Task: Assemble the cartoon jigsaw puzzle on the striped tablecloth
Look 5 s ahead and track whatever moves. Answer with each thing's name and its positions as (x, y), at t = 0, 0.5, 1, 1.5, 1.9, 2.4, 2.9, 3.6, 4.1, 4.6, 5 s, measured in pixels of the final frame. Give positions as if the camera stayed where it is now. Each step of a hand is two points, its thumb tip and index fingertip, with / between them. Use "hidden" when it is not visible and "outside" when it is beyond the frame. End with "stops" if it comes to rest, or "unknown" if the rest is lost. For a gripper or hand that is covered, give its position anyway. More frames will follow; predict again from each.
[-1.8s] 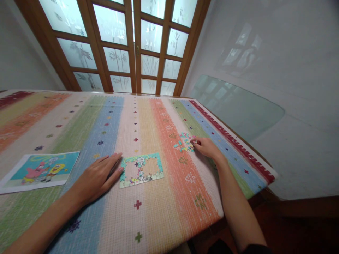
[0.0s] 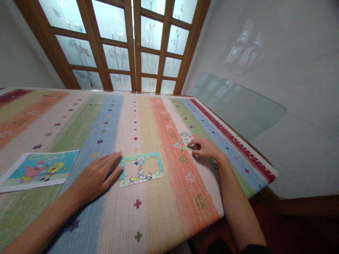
small turquoise jigsaw piece: hidden hidden hidden hidden hidden (192, 145) (192, 146) (192, 144) (199, 145) (201, 147) (201, 147)
right hand: (195, 152)/(187, 149) (188, 151)/(184, 148) (183, 150)/(182, 151) (182, 149)/(186, 153) (195, 141)/(192, 140) (195, 147)/(192, 146) (193, 146)/(193, 147) (193, 146)/(191, 146) (202, 146)/(198, 146) (206, 143)/(201, 143) (200, 145)/(198, 146)

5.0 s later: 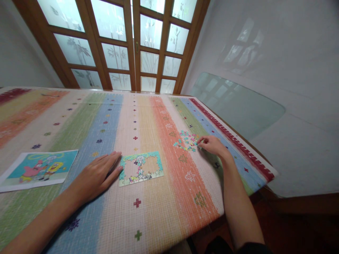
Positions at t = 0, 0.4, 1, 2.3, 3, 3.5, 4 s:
right hand: (200, 144)/(198, 145) (200, 143)/(196, 143) (201, 141)/(196, 138) (203, 141)/(196, 139) (199, 140)/(194, 140) (197, 139)/(192, 138) (185, 137)/(182, 135)

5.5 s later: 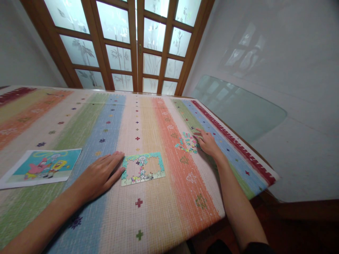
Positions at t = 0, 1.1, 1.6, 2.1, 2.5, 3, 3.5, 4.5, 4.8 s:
right hand: (198, 138)/(193, 130) (205, 131)/(198, 135) (220, 125)/(207, 140) (207, 136)/(203, 143) (202, 145)/(203, 147) (202, 145)/(203, 147) (198, 147)/(195, 147) stops

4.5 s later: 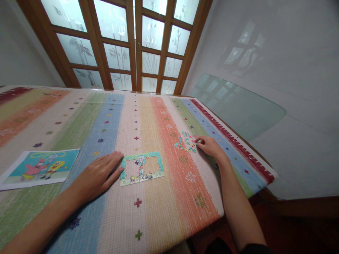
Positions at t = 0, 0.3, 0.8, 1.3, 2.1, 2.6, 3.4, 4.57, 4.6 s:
small teal jigsaw piece: hidden hidden hidden (187, 134) (188, 136) (160, 146) (143, 162) (136, 164) (136, 164)
left hand: (120, 171)/(124, 158) (121, 171)/(124, 159) (121, 172)/(124, 161) (121, 172)/(124, 161) (122, 172)/(124, 161) (122, 170)/(123, 155) (129, 178)/(136, 167) stops
right hand: (197, 144)/(194, 144) (198, 144)/(195, 146) (196, 139)/(194, 138) (190, 137)/(184, 132) (191, 138)/(188, 132) (163, 148)/(164, 145) (147, 161)/(142, 164) (144, 169)/(135, 167) (144, 169)/(135, 167)

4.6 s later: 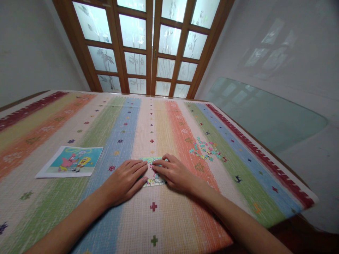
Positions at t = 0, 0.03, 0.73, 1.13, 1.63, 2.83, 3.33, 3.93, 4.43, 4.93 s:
right hand: (159, 173)/(151, 170) (159, 173)/(150, 170) (158, 172)/(151, 170) (158, 171)/(150, 170) (158, 170)/(150, 167) (214, 145)/(206, 145) (219, 144)/(212, 143) (223, 144)/(216, 142) (226, 143)/(220, 142) (226, 144)/(219, 143)

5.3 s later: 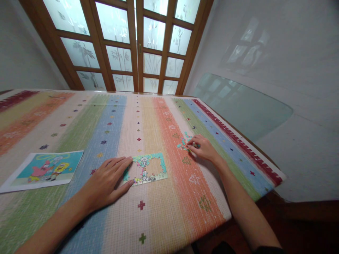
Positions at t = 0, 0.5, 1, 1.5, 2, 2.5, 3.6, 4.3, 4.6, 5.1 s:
small colorful jigsaw piece: hidden (185, 149) (183, 149) (182, 149) (182, 150) (175, 153) (145, 173) stops
right hand: (188, 146)/(188, 148) (186, 151)/(188, 151) (186, 151)/(184, 152) (183, 151)/(184, 152) (181, 153)/(181, 152) (176, 154)/(177, 155) (148, 172)/(147, 174) (151, 170)/(146, 174) (150, 171)/(147, 174) (148, 174)/(148, 176)

